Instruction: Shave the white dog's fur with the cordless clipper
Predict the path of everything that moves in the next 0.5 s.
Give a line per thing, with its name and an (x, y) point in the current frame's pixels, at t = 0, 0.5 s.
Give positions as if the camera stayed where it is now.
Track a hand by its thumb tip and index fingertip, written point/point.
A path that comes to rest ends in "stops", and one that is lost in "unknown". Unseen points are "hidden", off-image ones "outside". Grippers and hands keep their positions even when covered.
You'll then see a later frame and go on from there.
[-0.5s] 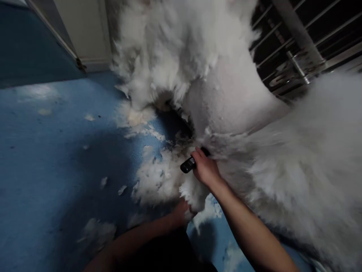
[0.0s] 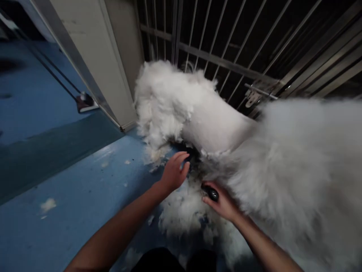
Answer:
black and white cordless clipper: (210, 192) (319, 253)
left hand: (186, 163)/(189, 155) (248, 141)/(247, 125)
right hand: (204, 198)/(202, 187) (348, 271)/(296, 222)

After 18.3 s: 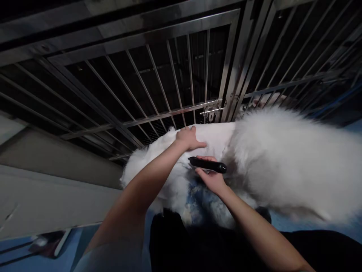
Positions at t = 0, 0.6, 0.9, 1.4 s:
black and white cordless clipper: (208, 165) (220, 165) (223, 167) (217, 161)
left hand: (207, 145)/(194, 129) (211, 141)/(196, 129) (216, 140)/(199, 128) (217, 139)/(200, 127)
right hand: (197, 166)/(204, 158) (206, 165)/(214, 158) (208, 166)/(217, 160) (206, 160)/(214, 155)

